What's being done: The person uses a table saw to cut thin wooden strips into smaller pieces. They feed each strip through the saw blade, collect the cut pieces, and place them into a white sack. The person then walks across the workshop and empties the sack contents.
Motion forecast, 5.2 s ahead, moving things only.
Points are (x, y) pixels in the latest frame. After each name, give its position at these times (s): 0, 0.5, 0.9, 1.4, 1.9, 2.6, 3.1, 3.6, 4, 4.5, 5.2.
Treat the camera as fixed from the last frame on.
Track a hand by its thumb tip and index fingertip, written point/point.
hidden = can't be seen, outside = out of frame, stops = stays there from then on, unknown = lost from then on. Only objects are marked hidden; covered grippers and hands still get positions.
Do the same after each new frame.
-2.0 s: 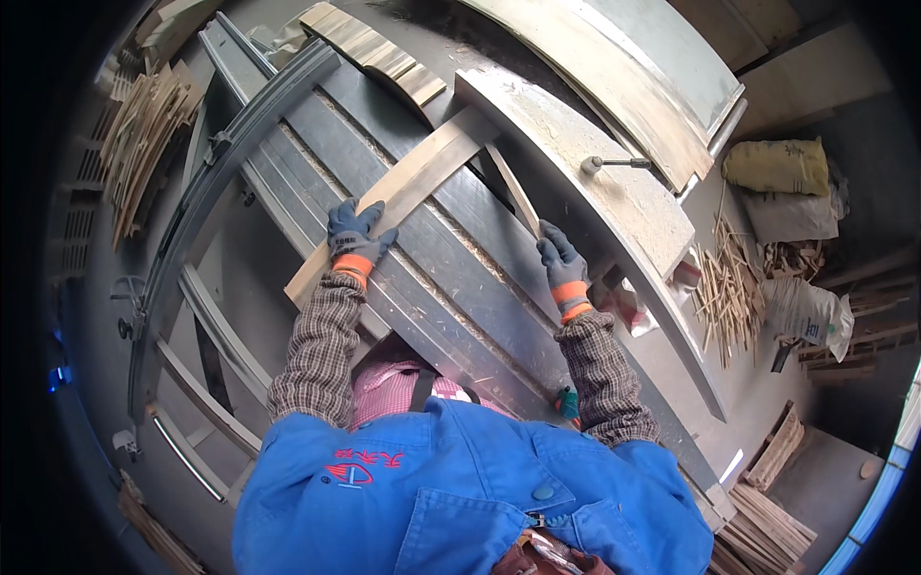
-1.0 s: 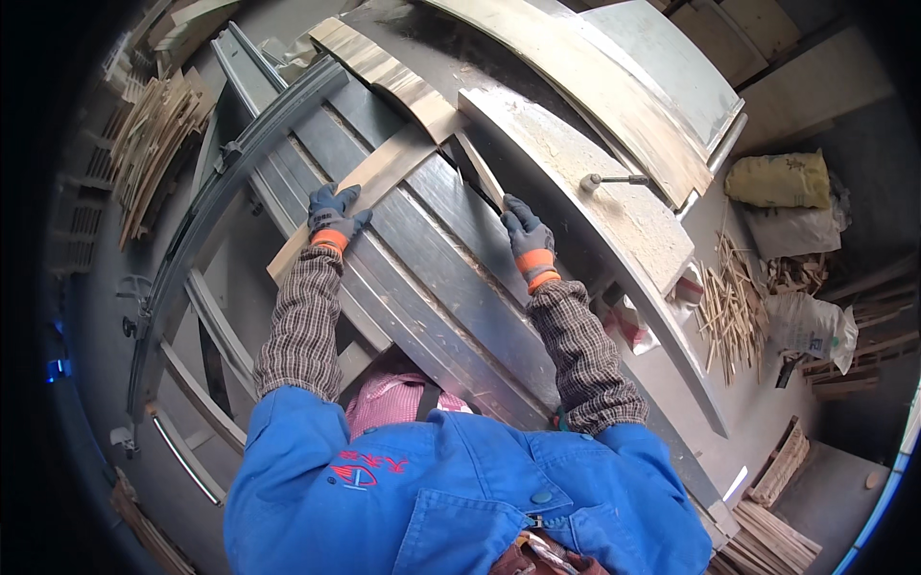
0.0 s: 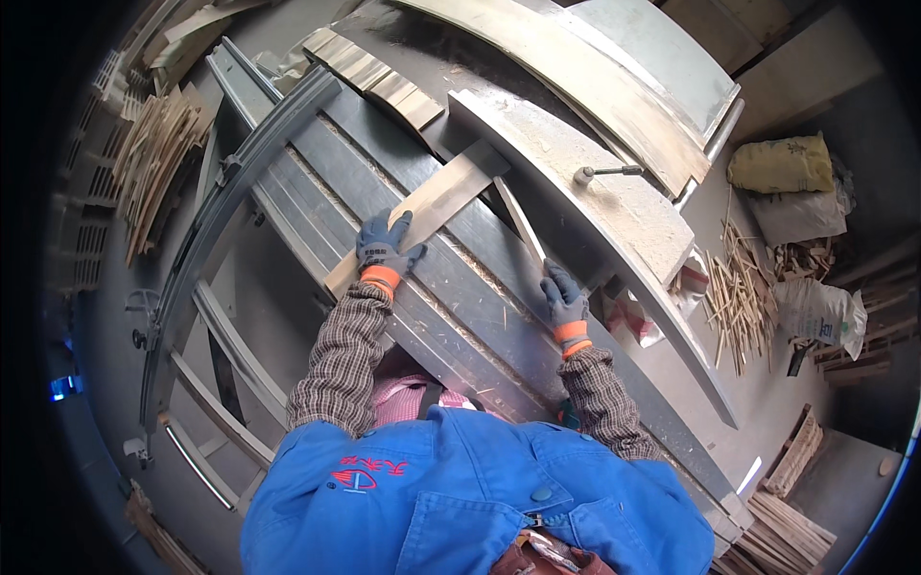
wooden push stick: (521, 223) (502, 196) (483, 179) (514, 205) (523, 239) (486, 191) (467, 158) (526, 266) (512, 206) (485, 179) (522, 283)
short wooden strip: (417, 213) (400, 193) (375, 187) (404, 233) (450, 205) (408, 175) (400, 191) (453, 224) (441, 178) (411, 160) (438, 240)
left hand: (422, 249)/(408, 214) (406, 227)/(391, 197) (388, 209)/(373, 180) (420, 257)/(410, 219) (435, 259)/(423, 217) (402, 214)/(391, 185) (405, 224)/(388, 188) (434, 274)/(415, 234) (431, 224)/(414, 194) (403, 196)/(386, 169) (426, 252)/(436, 247)
right hand: (545, 283)/(549, 265) (530, 250)/(532, 232) (510, 226)/(511, 211) (534, 271)/(540, 252) (548, 302)/(551, 284) (516, 246)/(518, 230) (499, 218)/(503, 201) (548, 326)/(553, 308) (538, 260)/(542, 242) (510, 223)/(512, 206) (540, 338)/(550, 318)

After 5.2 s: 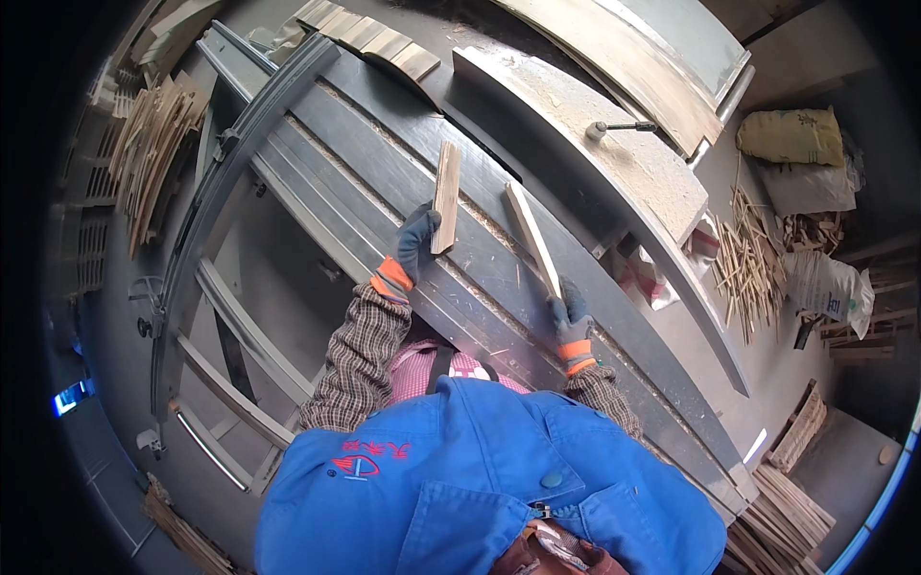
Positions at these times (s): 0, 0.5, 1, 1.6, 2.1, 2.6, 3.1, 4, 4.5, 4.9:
wooden push stick: (534, 240) (569, 252) (537, 202) (516, 146) (487, 119) (525, 227) (537, 304) stops
short wooden strip: (446, 197) (474, 201) (468, 154) (454, 124) (412, 111) (466, 217) (705, 280) hidden hidden hidden
small square wood offcut: hidden hidden hidden hidden hidden (407, 111) (407, 111) (407, 111) (421, 147) (483, 172)
metal sliding saw table: (446, 263) (446, 263) (446, 263) (446, 263) (446, 263) (446, 263) (446, 263) (426, 240) (425, 230) (433, 236)
left hand: (434, 210)/(444, 204) (472, 227)/(458, 202) (469, 193)/(442, 158) (454, 157)/(427, 130) (421, 128)/(395, 106) (472, 248)/(448, 207) (508, 302)/(508, 258) (437, 281)/(434, 273) stops
right hand: (553, 297)/(562, 276) (572, 304)/(576, 287) (559, 259)/(563, 240) (553, 210)/(555, 191) (515, 168)/(518, 151) (544, 269)/(553, 256) (705, 291)/(702, 284) (424, 196)/(425, 167) (442, 171)/(432, 151) (489, 191)/(491, 182)

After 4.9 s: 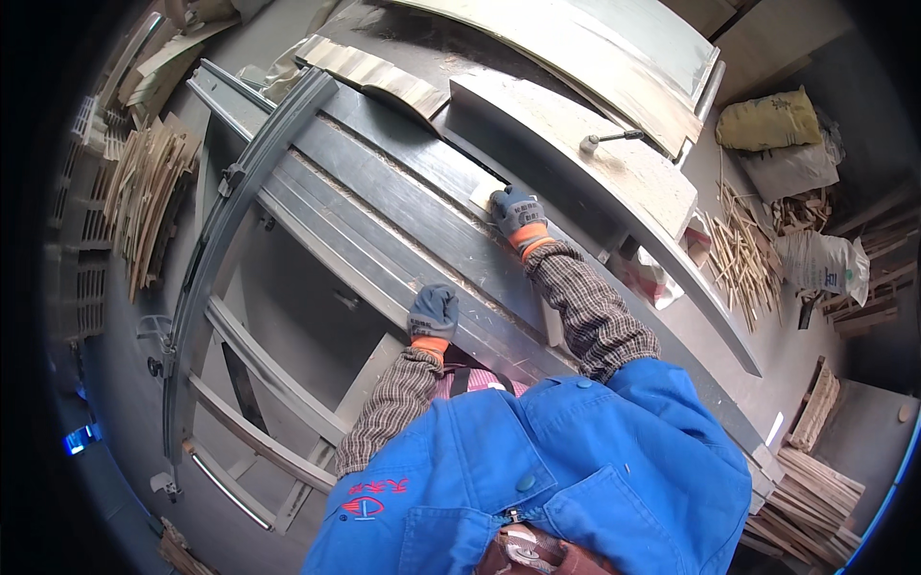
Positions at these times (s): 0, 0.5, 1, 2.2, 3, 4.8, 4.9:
wooden push stick: (553, 319) (553, 319) (553, 319) (543, 236) (251, 148) (223, 90) (222, 81)
small square wood offcut: (486, 194) (488, 209) (667, 219) hidden hidden hidden hidden
row of cut wood pieces: (374, 73) (374, 73) (374, 73) (374, 73) (345, 75) stops
metal sliding saw table: (446, 259) (456, 269) (500, 282) (456, 250) (401, 230) (369, 200) (370, 201)
left hand: (455, 299)/(449, 291) (449, 299)/(444, 290) (441, 295)/(437, 288) (378, 281)/(357, 288) (378, 287)/(370, 298) (393, 294)/(385, 306) (392, 294)/(384, 306)
right hand: (493, 212)/(494, 204) (488, 229)/(503, 207) (664, 234)/(671, 231) (557, 280)/(562, 270) (409, 161)/(396, 128) (290, 56)/(282, 47) (299, 49)/(289, 38)

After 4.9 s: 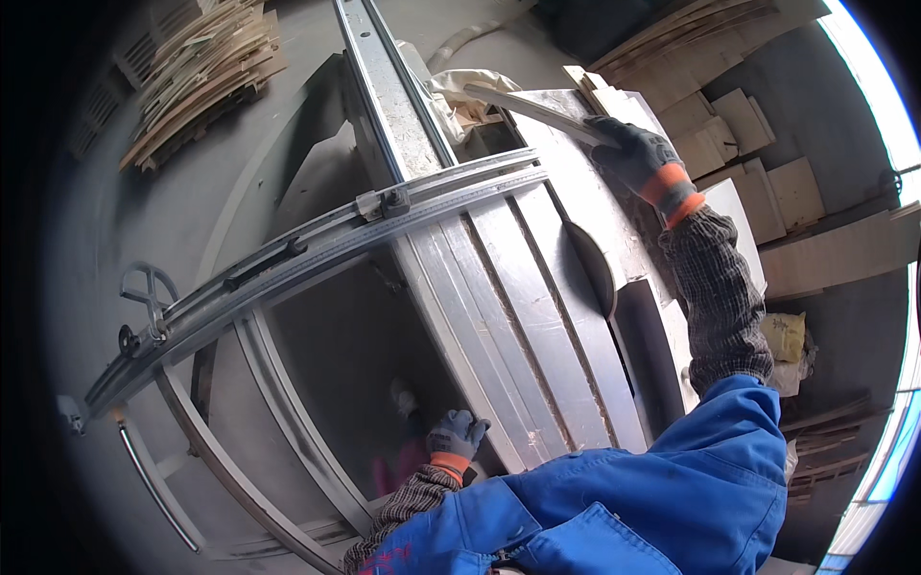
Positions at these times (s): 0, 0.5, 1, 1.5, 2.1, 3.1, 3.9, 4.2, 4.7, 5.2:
wooden push stick: (534, 112) (648, 345) (623, 291) (610, 238) (583, 173) (571, 111) (630, 476) (624, 491) (634, 498) (634, 498)
long wooden strip: (633, 112) (633, 112) (633, 112) (633, 112) (633, 112) (633, 112) (633, 112) (633, 112) (633, 112) (672, 235)
row of cut wood pieces: (591, 213) (591, 213) (587, 186) (555, 149) (529, 109) hidden hidden hidden hidden hidden
metal sliding saw table: (521, 333) (527, 364) (526, 355) (518, 346) (524, 345) (523, 339) (546, 410) (551, 418) (542, 418) (522, 395)
left hand: (488, 420)/(468, 424) (472, 417)/(454, 422) (473, 417)/(451, 421) (477, 420)/(455, 424) (479, 423)/(459, 426) (482, 424)/(462, 428) (433, 383)/(416, 382) (429, 375)/(411, 372) (424, 384)/(407, 381) (419, 400)/(405, 399)
right hand: (592, 153)/(584, 124) (663, 392)/(670, 375) (641, 333)/(645, 316) (631, 278)/(637, 262) (603, 208)/(609, 195) (594, 147)/(601, 134) (625, 505)/(621, 496) (621, 516)/(620, 510) (687, 472)/(685, 468) (698, 346)/(703, 354)

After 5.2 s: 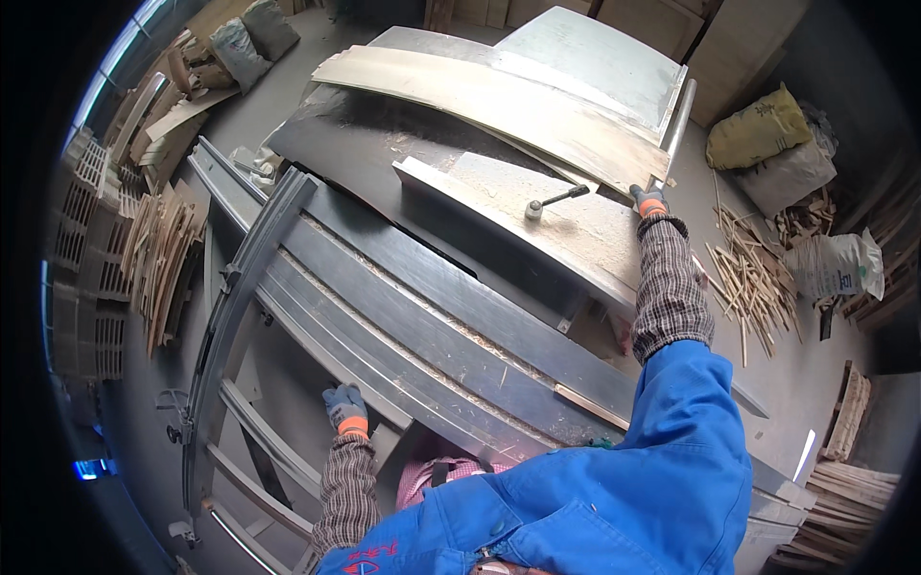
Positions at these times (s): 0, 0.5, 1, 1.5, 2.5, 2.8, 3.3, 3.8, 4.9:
wooden push stick: (593, 408) (593, 408) (593, 408) (593, 408) (601, 389) (607, 391) (596, 372) (543, 361) (543, 358)
long wooden strip: (504, 103) (488, 114) (593, 150) (628, 270) (357, 359) (360, 361) (360, 356) (369, 365) (376, 374)
left hand: (353, 389)/(347, 394) (355, 388)/(347, 391) (357, 347)/(321, 330) (531, 266)/(566, 182) (386, 379)/(353, 326) (394, 371)/(360, 324) (392, 356)/(359, 317) (397, 379)/(370, 338) (395, 406)/(371, 365)
right hand: (628, 184)/(650, 189) (645, 168)/(650, 154) (773, 262)/(784, 254) (744, 467)/(754, 452) (626, 417)/(634, 397) (636, 421)/(642, 404) (630, 410)/(633, 400) (581, 374)/(584, 361) (535, 307)/(544, 290)

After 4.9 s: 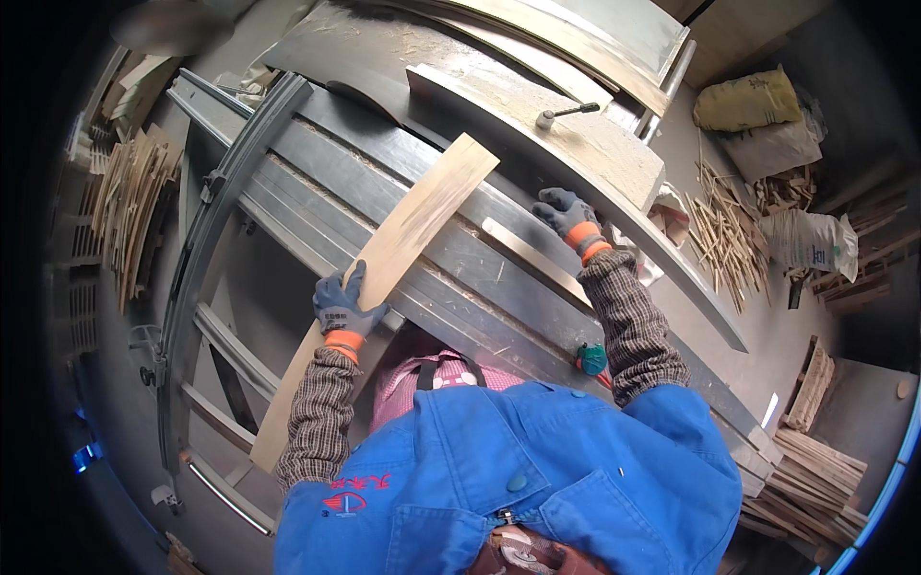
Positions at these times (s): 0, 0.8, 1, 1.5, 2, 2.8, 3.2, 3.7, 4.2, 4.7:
wooden push stick: (538, 262) (527, 203) (494, 166) (484, 158) (484, 155) (459, 141) (415, 106) (510, 210) (491, 167) (475, 153)
long wooden strip: (360, 283) (324, 258) (325, 254) (323, 250) (326, 248) (307, 246) (291, 248) (338, 254) (336, 245) (325, 239)
left hand: (384, 308)/(362, 262) (371, 245)/(345, 210) (372, 239)/(346, 207) (365, 236)/(343, 208) (371, 236)/(347, 207) (355, 221)/(331, 196) (344, 215)/(322, 189) (397, 225)/(375, 196) (384, 231)/(363, 204) (374, 220)/(351, 196)
right hand: (534, 209)/(542, 196) (559, 253)/(560, 240) (528, 209)/(527, 191) (521, 197)/(520, 181) (520, 193)/(517, 177) (492, 175)/(492, 159) (450, 140)/(451, 124) (548, 264)/(548, 243) (526, 214)/(526, 195) (510, 195)/(509, 178)

